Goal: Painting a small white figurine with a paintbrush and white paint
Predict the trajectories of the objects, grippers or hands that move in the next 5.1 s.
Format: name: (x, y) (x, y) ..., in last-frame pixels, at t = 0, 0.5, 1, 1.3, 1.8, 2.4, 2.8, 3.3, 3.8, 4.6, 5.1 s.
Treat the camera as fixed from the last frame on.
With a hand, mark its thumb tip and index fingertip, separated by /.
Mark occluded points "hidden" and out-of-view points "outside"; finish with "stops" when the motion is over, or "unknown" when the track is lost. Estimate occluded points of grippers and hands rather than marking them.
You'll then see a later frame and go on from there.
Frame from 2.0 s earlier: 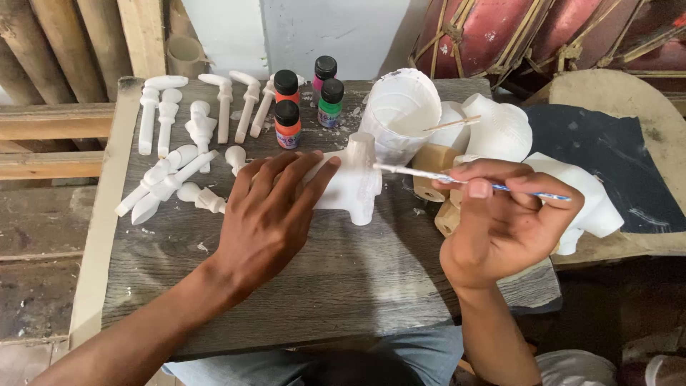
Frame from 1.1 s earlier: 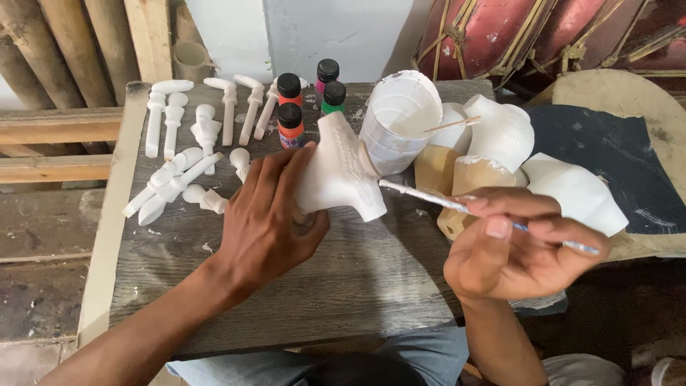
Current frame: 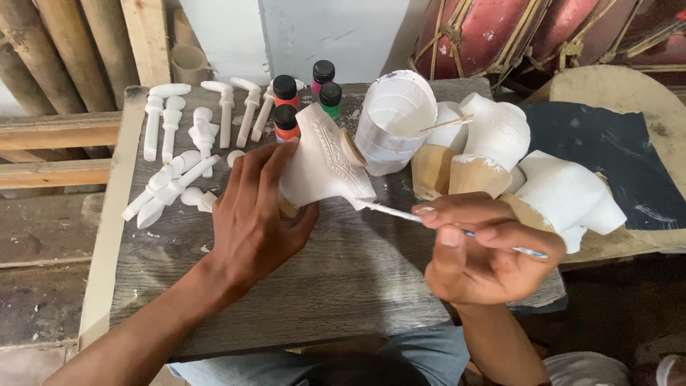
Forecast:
white carved torso figurine: (318, 166) (320, 166) (319, 166) (320, 168) (322, 169) (324, 172) (326, 173) (328, 174) (335, 182) stops
thin blue and white paintbrush: (450, 226) (469, 213) (465, 213) (464, 213) (458, 223) (459, 214) (460, 220) (458, 205) (457, 202) (456, 208) (449, 215)
left hand: (313, 201)/(290, 144) (312, 199)/(290, 145) (312, 199)/(290, 146) (311, 200)/(291, 146) (308, 199)/(296, 149) (310, 199)/(298, 151) (310, 196)/(300, 153) (311, 197)/(304, 153) (298, 194)/(314, 159) (292, 189)/(317, 160) (295, 186)/(320, 162)
right hand: (449, 225)/(492, 236) (475, 212)/(513, 225) (464, 209)/(508, 225) (466, 210)/(506, 223) (457, 220)/(497, 228) (457, 213)/(499, 222) (461, 218)/(504, 226) (462, 204)/(494, 211) (459, 204)/(494, 215) (460, 209)/(493, 222) (446, 225)/(466, 228)

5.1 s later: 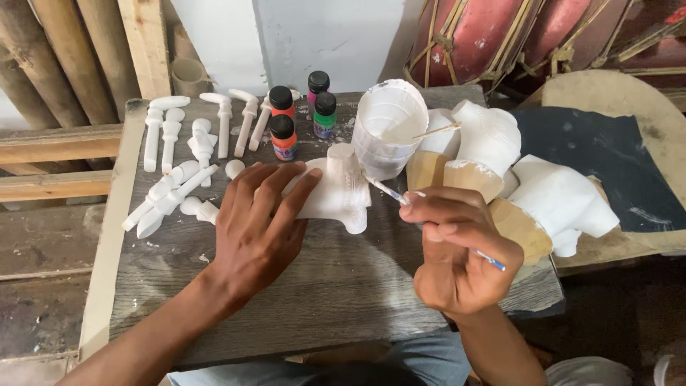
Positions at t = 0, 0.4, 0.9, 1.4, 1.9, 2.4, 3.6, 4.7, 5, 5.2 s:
thin blue and white paintbrush: (435, 222) (437, 235) (451, 228) (445, 211) (449, 234) (454, 219) (448, 233) (452, 214) (459, 219) (446, 209)
left hand: (289, 196)/(312, 172) (284, 201)/(308, 170) (287, 196)/(314, 174) (293, 197)/(318, 176) (283, 198)/(315, 174) (285, 196)/(315, 176) (282, 198)/(310, 173) (301, 192)/(320, 179) (297, 195)/(320, 182) (303, 195)/(321, 187)
right hand: (434, 232)/(452, 235) (438, 242)/(456, 243) (453, 229)/(483, 238) (446, 216)/(471, 221) (452, 237)/(474, 246) (452, 220)/(476, 229) (449, 236)/(473, 246) (450, 217)/(472, 224) (460, 218)/(486, 224) (445, 211)/(455, 216)

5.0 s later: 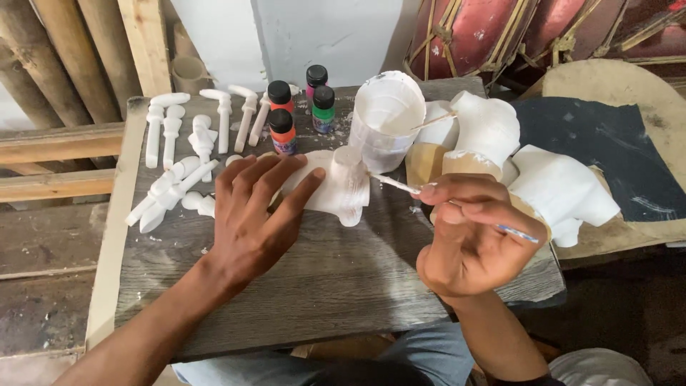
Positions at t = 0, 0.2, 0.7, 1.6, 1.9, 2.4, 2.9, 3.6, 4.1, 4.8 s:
thin blue and white paintbrush: (452, 206) (440, 197) (415, 224) (447, 205) (457, 217) (456, 206) (455, 242) (459, 220) (456, 242) (454, 243)
right hand: (453, 205)/(479, 211) (439, 199)/(448, 204) (408, 227)/(412, 226) (446, 207)/(468, 209) (462, 220)/(485, 231) (458, 208)/(485, 214) (458, 246)/(486, 254) (462, 220)/(490, 234) (456, 248)/(486, 252) (456, 253)/(479, 259)

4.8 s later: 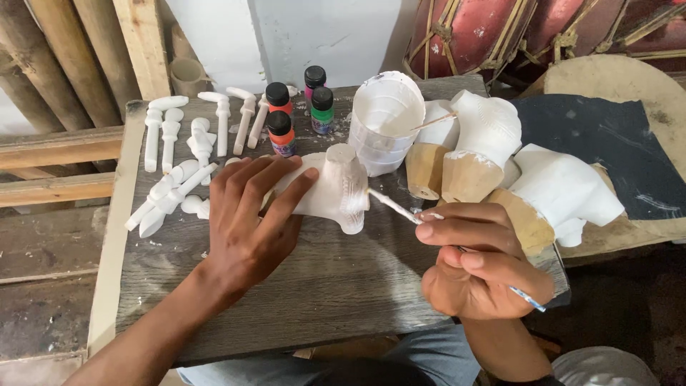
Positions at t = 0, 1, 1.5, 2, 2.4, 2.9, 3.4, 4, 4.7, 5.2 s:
white carved torso figurine: (328, 189) (313, 172) (305, 164) stops
thin blue and white paintbrush: (453, 248) (436, 243) (441, 231) (438, 220) (419, 229) (423, 237) (425, 230) (422, 241) (424, 235) (426, 243)
left hand: (295, 189)/(309, 173) (294, 191)/(286, 154) (299, 190)/(271, 148) (295, 188)/(268, 146) (291, 190)/(266, 144) (291, 190)/(266, 144) (292, 191)/(267, 146) stops
right hand: (455, 258)/(479, 264) (440, 249)/(454, 250) (438, 239)/(457, 241) (440, 224)/(448, 228) (420, 234)/(429, 239) (415, 248)/(423, 243) (414, 243)/(430, 243) (412, 268)/(422, 250) (418, 244)/(426, 247) (431, 260)/(436, 256)

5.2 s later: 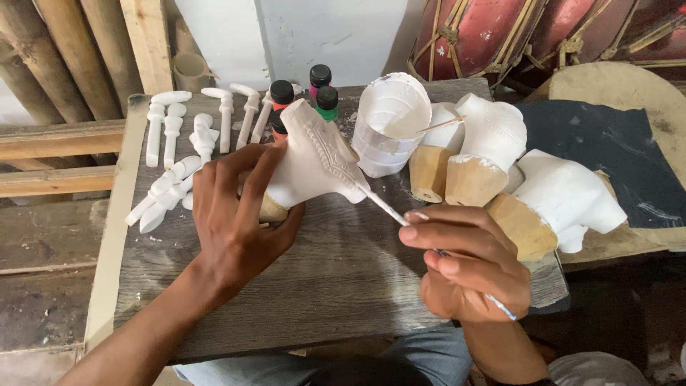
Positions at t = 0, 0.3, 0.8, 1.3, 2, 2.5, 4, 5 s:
thin blue and white paintbrush: (434, 248) (444, 247) (449, 248) (440, 251) (425, 259) (436, 252) (440, 243) (419, 250)
right hand: (438, 264)/(444, 261) (453, 258)/(459, 260) (457, 260)/(467, 259) (444, 266)/(449, 260) (415, 268)/(419, 267) (437, 265)/(438, 259) (438, 253)/(449, 254) (409, 256)/(417, 260)

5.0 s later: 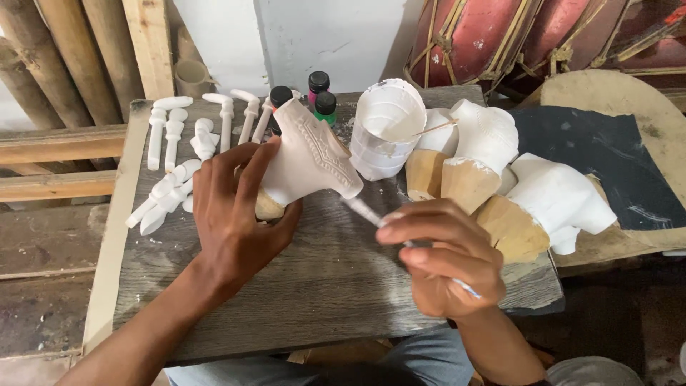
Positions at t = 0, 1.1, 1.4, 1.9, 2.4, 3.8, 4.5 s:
thin blue and white paintbrush: (413, 244) (402, 252) (416, 238) (415, 239) (423, 244) (426, 248) (440, 239)
left hand: (294, 194)/(270, 144) (297, 190)/(269, 142) (294, 190)/(274, 148) (299, 191)/(281, 153) stops
right hand: (404, 251)/(410, 254) (405, 271)/(410, 261) (426, 253)/(427, 255) (430, 262)/(427, 256) (429, 255)/(426, 252) (437, 264)/(429, 257) (443, 246)/(439, 246)

